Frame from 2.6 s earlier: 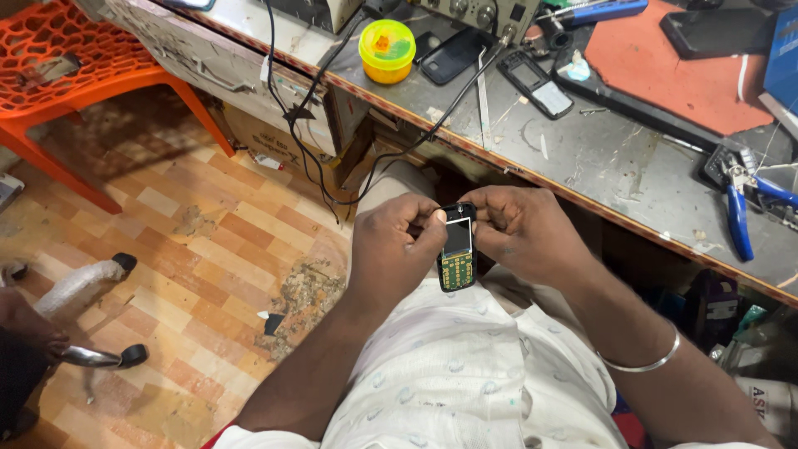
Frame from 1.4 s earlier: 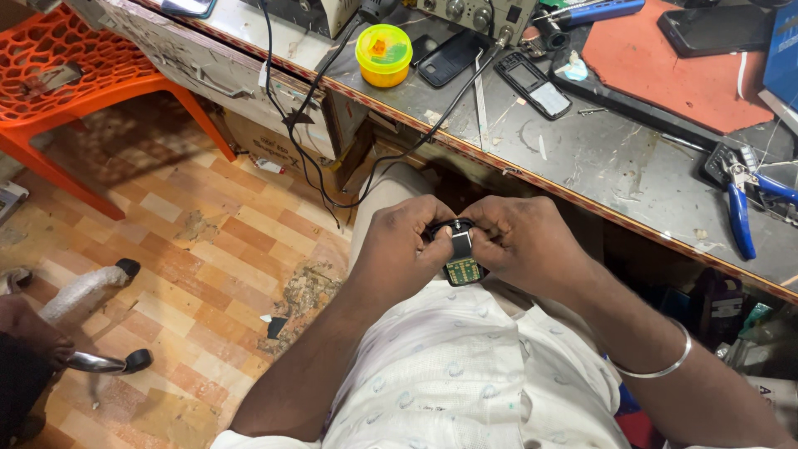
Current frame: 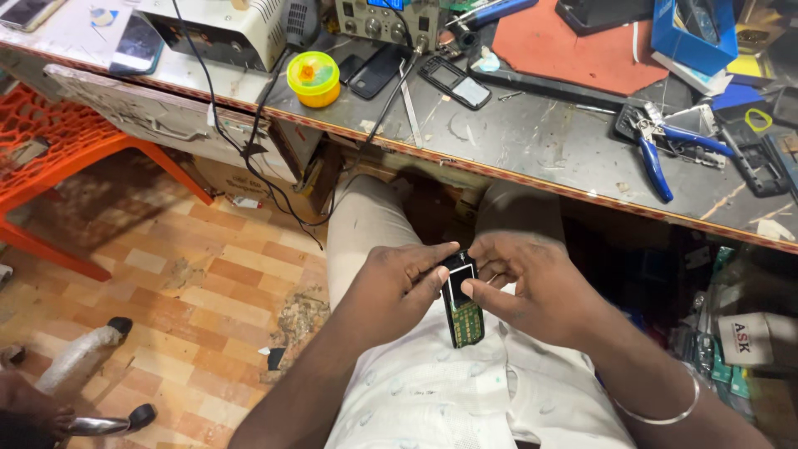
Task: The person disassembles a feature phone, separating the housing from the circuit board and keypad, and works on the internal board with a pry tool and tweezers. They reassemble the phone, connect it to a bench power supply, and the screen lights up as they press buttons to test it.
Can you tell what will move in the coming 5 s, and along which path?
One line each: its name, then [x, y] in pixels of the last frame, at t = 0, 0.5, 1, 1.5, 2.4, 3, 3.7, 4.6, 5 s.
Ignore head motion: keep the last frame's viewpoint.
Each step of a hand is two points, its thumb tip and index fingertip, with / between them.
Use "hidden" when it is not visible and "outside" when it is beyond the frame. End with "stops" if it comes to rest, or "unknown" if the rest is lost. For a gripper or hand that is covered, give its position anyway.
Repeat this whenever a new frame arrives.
opened feature phone with green circuit board: [463, 299] [448, 280] [415, 256] [405, 235] [388, 240] [390, 228] [393, 226] [400, 253] [397, 258]
metal tweezers with bent tip: [409, 105] [409, 105] [448, 127] [591, 120] [475, 234] [488, 203] [480, 197] [472, 263] [469, 263]
left hand: [444, 272]/[454, 246] [429, 250]/[442, 230] [392, 232]/[404, 209] [375, 213]/[388, 189] [398, 220]/[376, 189] [414, 237]/[376, 178] [417, 239]/[371, 203] [425, 262]/[377, 260] [428, 272]/[370, 263]
right hand: [464, 291]/[467, 262] [380, 105]/[421, 90] [426, 120]/[435, 99] [521, 120]/[514, 135] [429, 221]/[437, 213] [457, 204]/[451, 206] [459, 202]/[448, 200] [412, 274]/[415, 238] [417, 276]/[411, 240]

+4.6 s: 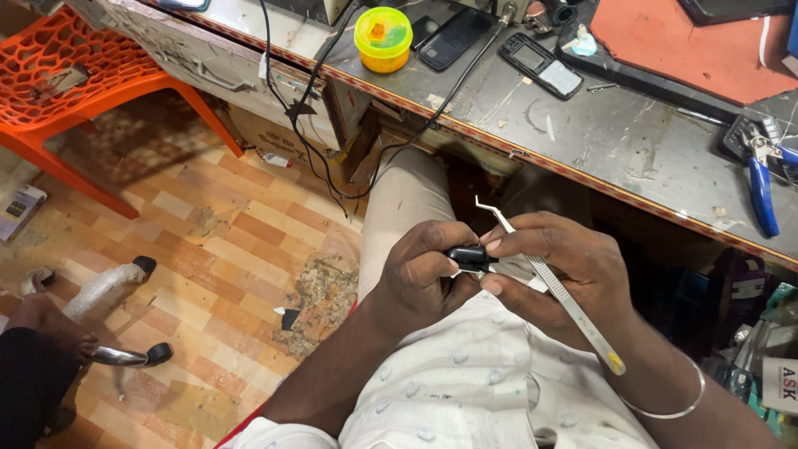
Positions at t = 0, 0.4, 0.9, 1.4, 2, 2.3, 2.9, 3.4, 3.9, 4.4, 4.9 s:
opened feature phone with green circuit board: [470, 258] [465, 261] [470, 256] [472, 261] [471, 281] [468, 280] [470, 279] [471, 261] [466, 235] [462, 220] [472, 197]
metal tweezers with bent tip: [552, 283] [548, 282] [548, 286] [540, 238] [532, 250] [531, 252] [522, 258] [516, 242] [519, 229] [523, 248] [527, 232]
left hand: [491, 269]/[446, 263] [492, 280]/[434, 263] [496, 273]/[445, 251] [461, 235]/[473, 226] [464, 252]/[469, 256] [463, 246]/[473, 242] [450, 273]/[461, 266] [451, 251]/[454, 246] [452, 232]/[456, 218] [446, 220]/[450, 205] [462, 228]/[457, 223]
right hand: [483, 284]/[493, 245] [487, 286]/[486, 246] [489, 271]/[492, 239] [492, 235]/[485, 226] [488, 255]/[482, 246] [488, 258]/[476, 244] [484, 261]/[480, 246] [485, 247]/[477, 234] [484, 231]/[475, 208] [475, 245]/[464, 230] [485, 224]/[472, 208]

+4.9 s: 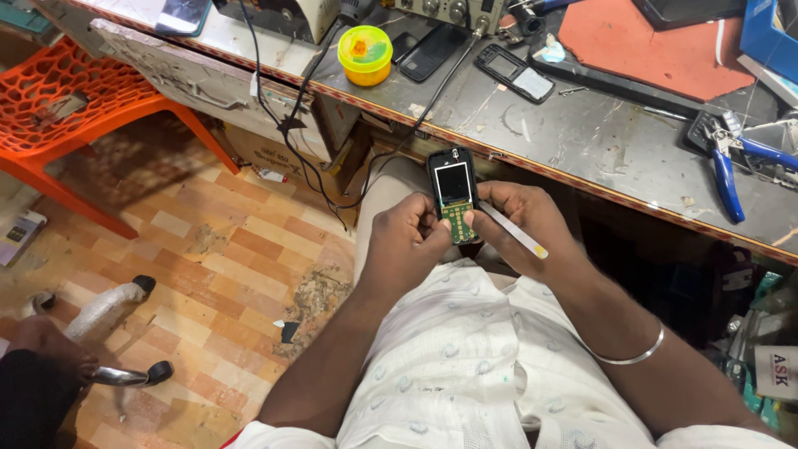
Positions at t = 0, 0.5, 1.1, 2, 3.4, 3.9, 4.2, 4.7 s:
opened feature phone with green circuit board: [455, 196] [441, 225] [450, 232] [448, 227] [442, 209] [442, 183] [437, 182] [445, 183]
metal tweezers with bent tip: [507, 226] [499, 237] [492, 224] [508, 210] [499, 229] [493, 212] [503, 217] [496, 219]
left hand: [447, 226]/[443, 222] [414, 192]/[422, 182] [436, 209]/[434, 194] [426, 197]/[430, 182] [423, 206]/[426, 193] [440, 213]/[442, 210] [433, 209]/[442, 203] [447, 217]/[447, 211]
right hand: [468, 220]/[455, 206] [458, 239]/[446, 220] [457, 200]/[457, 190] [463, 198]/[457, 189] [459, 230]/[448, 214] [462, 211]/[450, 193] [472, 216]/[458, 188] [468, 212]/[462, 192]

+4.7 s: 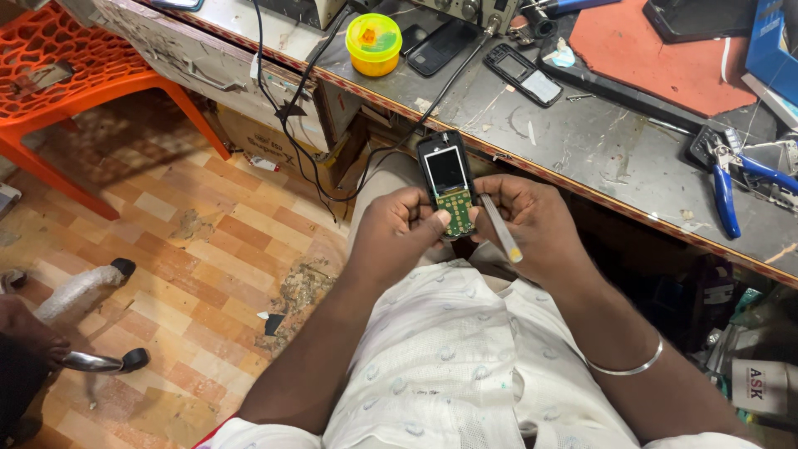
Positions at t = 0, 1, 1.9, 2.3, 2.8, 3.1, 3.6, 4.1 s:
opened feature phone with green circuit board: [448, 183] [467, 185] [453, 187] [422, 194] [410, 187] [408, 188] [394, 184] [415, 195]
metal tweezers with bent tip: [497, 223] [547, 215] [529, 228] [466, 264] [532, 233] [522, 233] [624, 110] [648, 53]
left hand: [448, 218]/[449, 212] [456, 237]/[468, 205] [449, 220]/[456, 206] [391, 168]/[442, 167] [365, 157]/[433, 148] [363, 157]/[431, 146] [359, 151]/[416, 146] [373, 164]/[431, 160]
right hand: [470, 214]/[464, 193] [492, 213]/[475, 199] [474, 221]/[468, 202] [435, 243]/[447, 210] [492, 197]/[496, 183] [482, 204]/[490, 188] [577, 139]/[580, 150] [636, 72]/[681, 93]

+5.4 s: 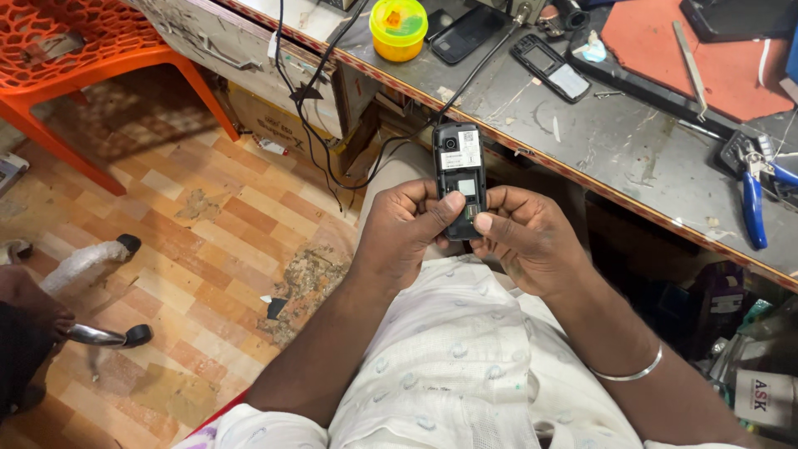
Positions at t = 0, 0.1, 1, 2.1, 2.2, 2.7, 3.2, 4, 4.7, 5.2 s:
opened feature phone with green circuit board: [460, 181] [462, 183] [462, 192] [492, 190] [491, 192] [501, 204] [524, 188] [536, 196] [505, 227] [494, 246]
left hand: [454, 198]/[461, 202] [453, 200]/[460, 204] [465, 205]/[470, 184] [466, 216]/[476, 216] [469, 219]/[474, 217] [476, 233]/[475, 233] [484, 242]/[501, 202] [493, 251]/[507, 214] [470, 205]/[472, 195] [495, 220]/[483, 196]
right hand: [484, 216]/[474, 209] [487, 220]/[474, 213] [471, 226]/[472, 197] [493, 227]/[486, 206] [492, 230]/[483, 208] [496, 238]/[481, 211] [513, 226]/[505, 195] [525, 236]/[517, 203] [562, 235]/[556, 171] [503, 242]/[496, 225]

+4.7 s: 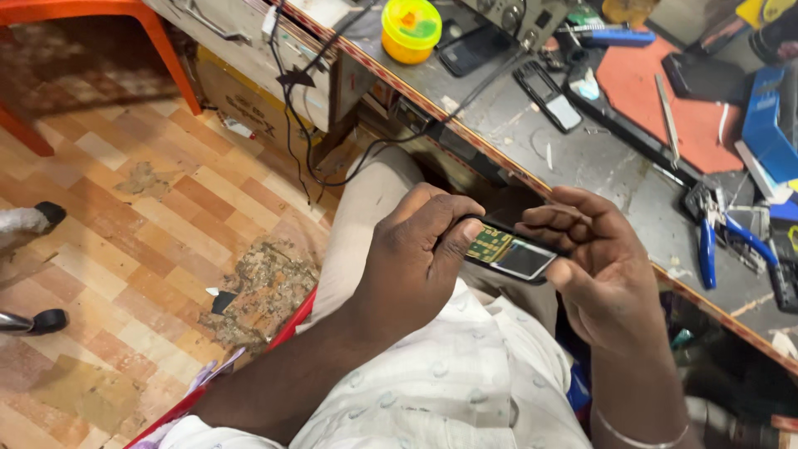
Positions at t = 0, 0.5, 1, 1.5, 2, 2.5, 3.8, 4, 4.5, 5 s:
opened feature phone with green circuit board: [505, 251] [484, 267] [490, 279] [490, 266] [486, 286] [483, 239] [492, 278] [487, 265] [475, 263] [476, 267]
left hand: [472, 225]/[475, 214] [493, 242]/[480, 216] [498, 247]/[491, 234] [492, 239]/[492, 214] [489, 243]/[493, 233] [454, 202]/[465, 190] [480, 239]/[489, 228] [471, 228]/[480, 223] [467, 220]/[475, 219] [481, 226]/[486, 228]
right hand: [563, 266]/[559, 201] [492, 263]/[485, 245] [491, 266]/[489, 264] [504, 255]/[498, 232] [499, 255]/[498, 259] [486, 291]/[484, 239] [522, 266]/[502, 272] [514, 256]/[499, 261] [502, 254]/[488, 257] [502, 265]/[495, 246]

